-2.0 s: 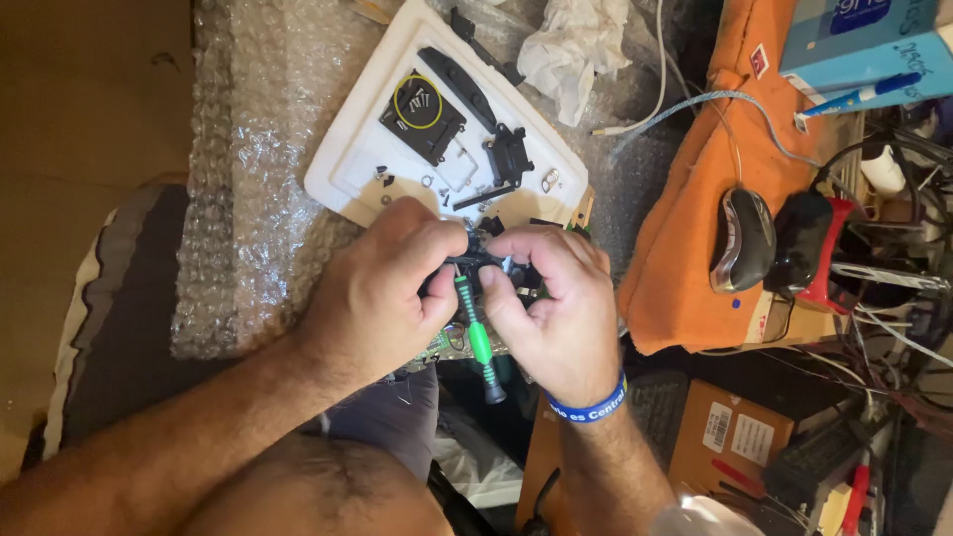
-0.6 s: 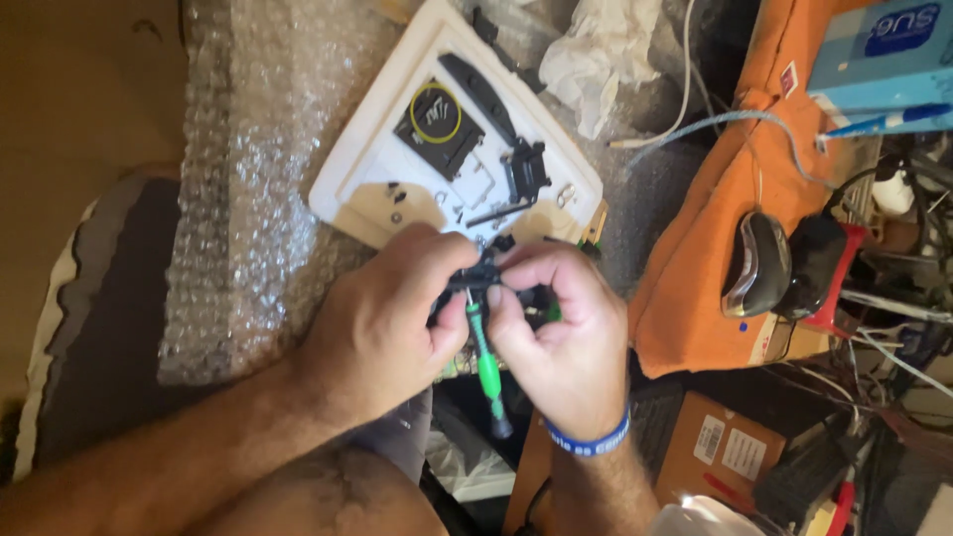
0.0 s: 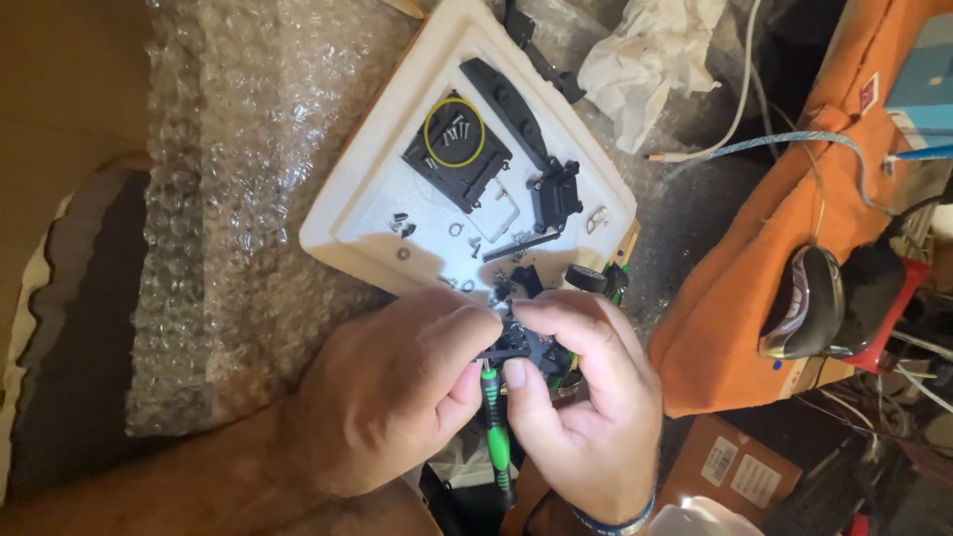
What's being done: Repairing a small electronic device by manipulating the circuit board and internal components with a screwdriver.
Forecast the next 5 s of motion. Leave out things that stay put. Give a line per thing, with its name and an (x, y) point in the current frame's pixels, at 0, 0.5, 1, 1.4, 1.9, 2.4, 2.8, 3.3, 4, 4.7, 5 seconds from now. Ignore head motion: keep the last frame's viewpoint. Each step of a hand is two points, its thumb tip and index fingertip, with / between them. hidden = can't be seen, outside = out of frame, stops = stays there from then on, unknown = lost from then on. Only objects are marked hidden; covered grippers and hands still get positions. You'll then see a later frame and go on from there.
green and black precision screwdriver: (496, 432) (495, 425) (494, 429) (500, 441) (515, 442) (504, 438) (501, 431) (500, 439) (497, 425) (503, 421) (504, 428)
black toy car chassis with wheels and circuit board: (506, 369) (503, 368) (506, 366) (496, 369) (513, 370) (498, 367) (489, 368) (480, 379) (481, 396) stops
left hand: (462, 346)/(487, 318) (466, 346)/(490, 317) (471, 354)/(489, 329) (500, 379)/(503, 370) (479, 353)/(498, 360) (462, 340)/(511, 313) (452, 345)/(496, 312) (449, 349)/(493, 326) (440, 345)/(488, 338) (444, 336)/(484, 357) (444, 340)/(478, 358)
right hand: (518, 353)/(521, 310) (508, 347)/(518, 325) (500, 352)/(527, 325) (505, 353)/(542, 322) (523, 377)/(561, 320) (518, 346)/(535, 283) (515, 335)/(530, 272) (509, 339)/(520, 289) (503, 445)/(477, 431) (480, 452)/(485, 435) (486, 454)/(490, 446)

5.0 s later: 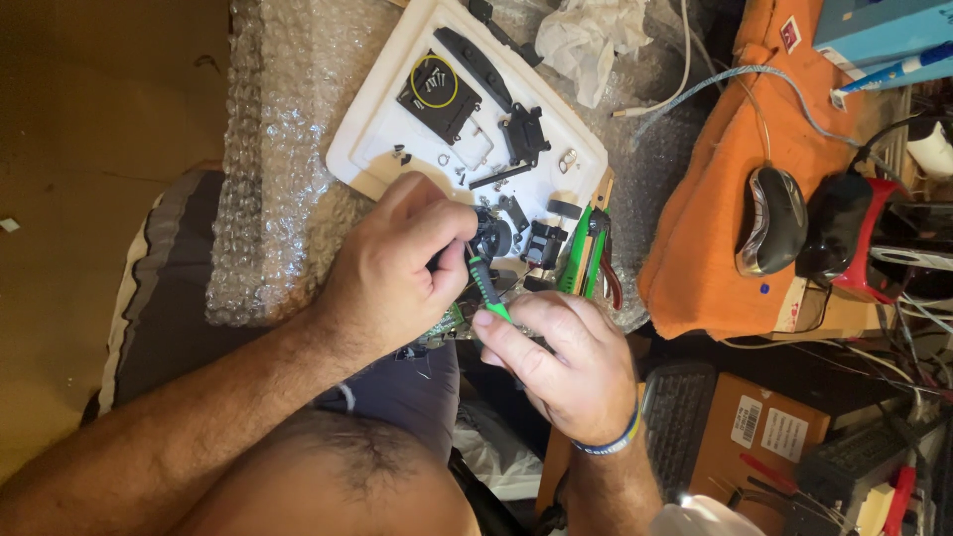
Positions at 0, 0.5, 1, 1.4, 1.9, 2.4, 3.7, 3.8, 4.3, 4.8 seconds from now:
green and black precision screwdriver: (493, 304) (672, 404) (513, 357) (513, 335) (532, 339) (534, 330) (539, 335) stops
black toy car chassis with wheels and circuit board: (474, 270) (473, 271) (467, 280) (471, 277) (487, 287) (488, 280) (478, 282) stops
left hand: (440, 235)/(464, 236) (438, 237)/(461, 235) (446, 237)/(464, 229) (458, 228)/(474, 216) (479, 235)/(494, 225) (497, 239)/(506, 223) (496, 266)/(507, 191) (498, 268)/(508, 185) (497, 271)/(504, 187) (495, 258)/(493, 180)
right hand: (484, 341)/(482, 317) (635, 391)/(613, 360) (490, 354)/(488, 311) (496, 334)/(473, 304) (515, 337)/(488, 308) (515, 328)/(500, 304) (520, 335)/(506, 310) (522, 336)/(507, 309) (523, 334)/(508, 308) (530, 336)/(510, 309)

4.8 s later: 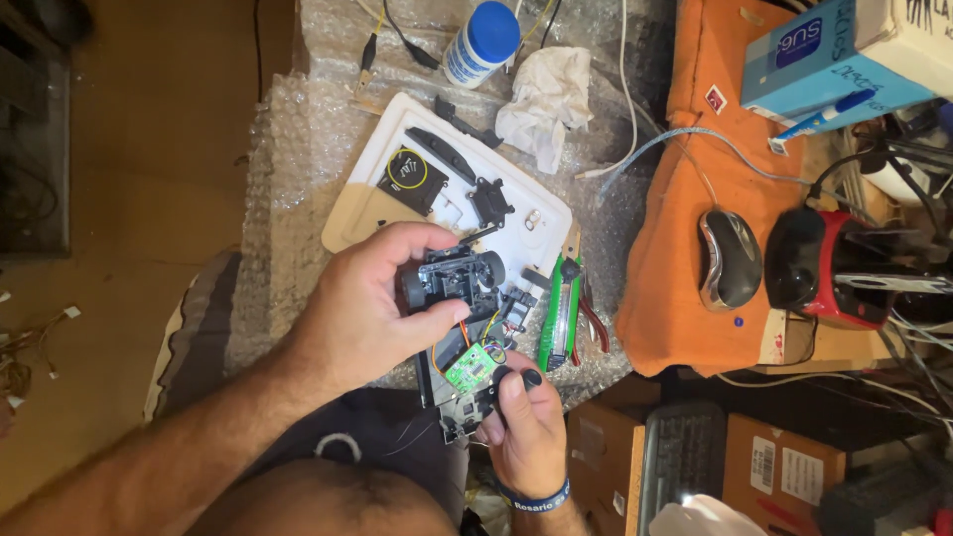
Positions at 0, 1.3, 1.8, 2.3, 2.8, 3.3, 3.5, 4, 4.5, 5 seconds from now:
green and black precision screwdriver: (529, 380) (510, 336) (481, 334) (474, 333) (472, 326) (482, 311) (484, 313) (495, 307) stops
black toy car chassis with wheels and circuit board: (457, 328) (435, 288) (434, 287) (432, 287) (430, 288) (428, 288) (427, 289) (429, 288) stops
left hand: (460, 307)/(452, 242) (441, 288)/(427, 226) (438, 285)/(427, 225) (439, 286)/(427, 225) (438, 285)/(426, 225) (437, 286)/(424, 226) (437, 286)/(425, 226) (438, 287)/(427, 227) (442, 286)/(429, 229) (445, 288)/(434, 230)
right hand: (514, 381)/(496, 357) (488, 317)/(467, 283) (475, 324)/(440, 270) (466, 323)/(441, 263) (465, 315)/(430, 268) (466, 302)/(429, 271) (469, 303)/(428, 273) (469, 302)/(432, 276) (473, 298)/(429, 277) (463, 293)/(432, 273)

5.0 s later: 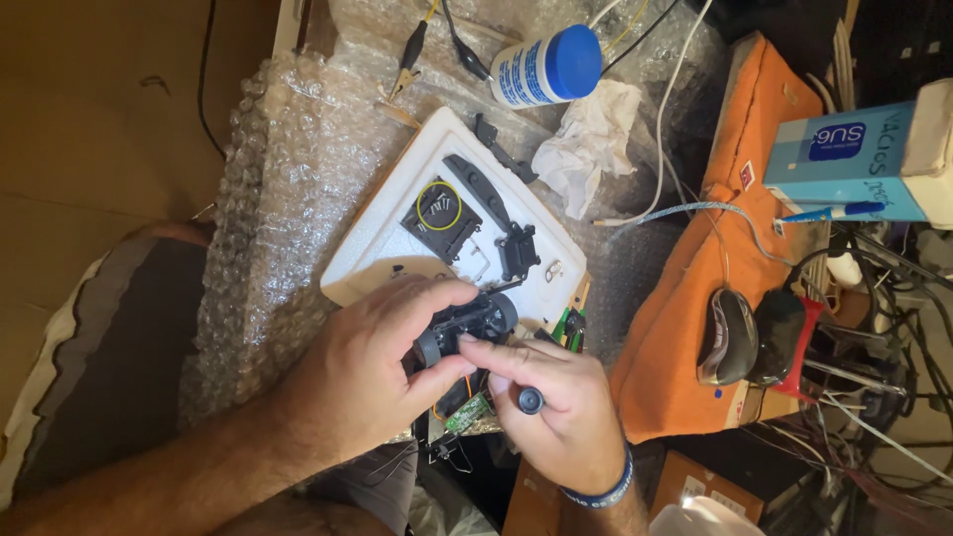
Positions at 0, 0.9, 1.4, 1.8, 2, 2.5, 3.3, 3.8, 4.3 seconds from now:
green and black precision screwdriver: (530, 399) (524, 406) (526, 393) (525, 401) (523, 394) (522, 408) (546, 398) (585, 426) (502, 358)
right hand: (493, 368)/(461, 344) (496, 380)/(462, 346) (493, 371)/(458, 346) (493, 379)/(461, 344) (500, 378)/(459, 343) (503, 387)/(464, 342) (506, 378)/(509, 358) (545, 399)/(547, 385) (478, 339)/(472, 326)

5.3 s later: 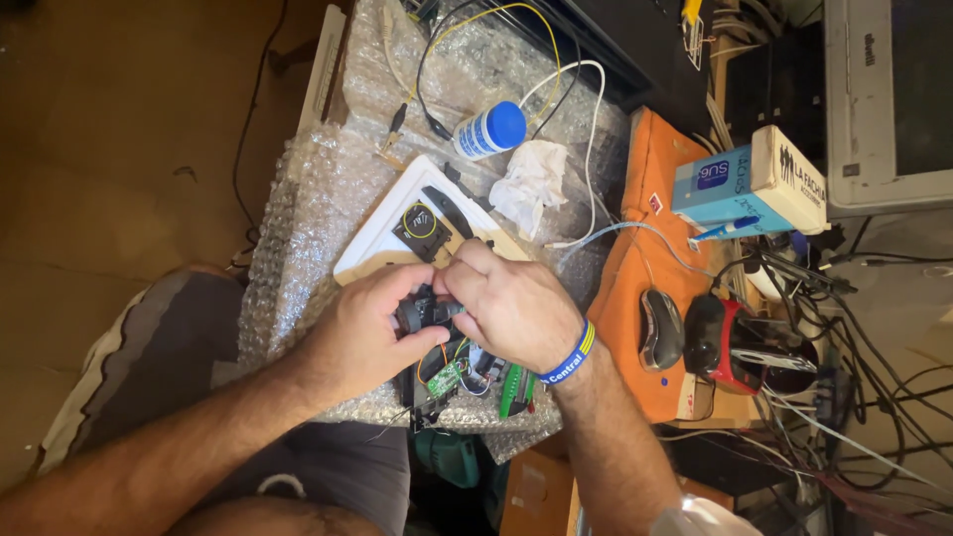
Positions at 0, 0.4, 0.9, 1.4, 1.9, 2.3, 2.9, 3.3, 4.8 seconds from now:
green and black precision screwdriver: (454, 310) (458, 307) (520, 279) (530, 307) (540, 333) (588, 358) (551, 381) (516, 350) (477, 346)
right hand: (445, 312)/(453, 289) (456, 316)/(459, 289) (517, 290)/(522, 271) (509, 301)/(508, 289) (527, 332)/(518, 321) (573, 350)/(561, 338) (563, 398)/(570, 379) (528, 363)/(534, 354) (459, 327)/(463, 328)

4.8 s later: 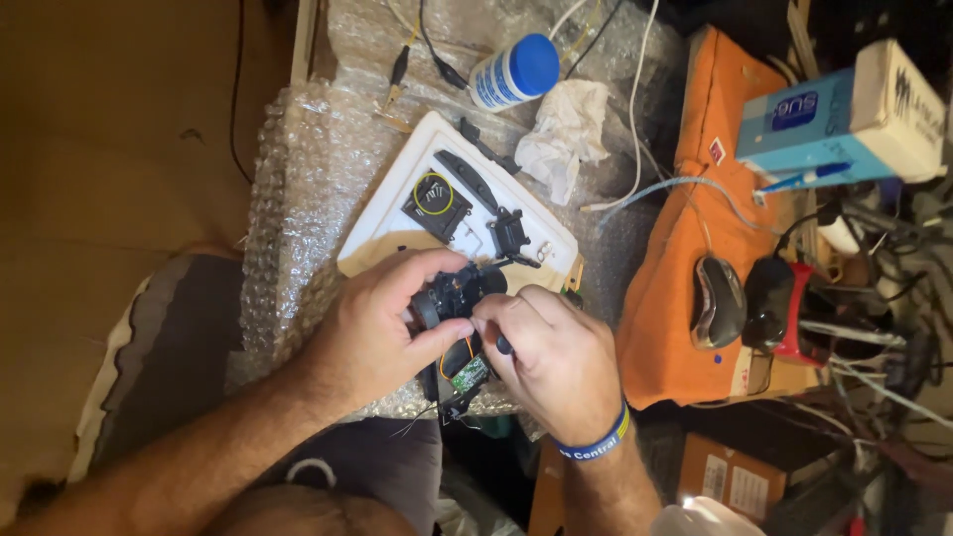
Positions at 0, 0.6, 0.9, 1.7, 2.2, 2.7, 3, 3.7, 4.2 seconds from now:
green and black precision screwdriver: (503, 344) (480, 342) (479, 342) (486, 338) (601, 341) (554, 334) (556, 330) (593, 354) (504, 343)
right hand: (482, 322)/(487, 324) (476, 315)/(475, 301) (473, 312)/(471, 298) (467, 313)/(471, 309) (657, 375)/(638, 344) (591, 350)/(582, 337) (599, 345)/(580, 333) (673, 364)/(626, 352) (479, 317)/(474, 304)

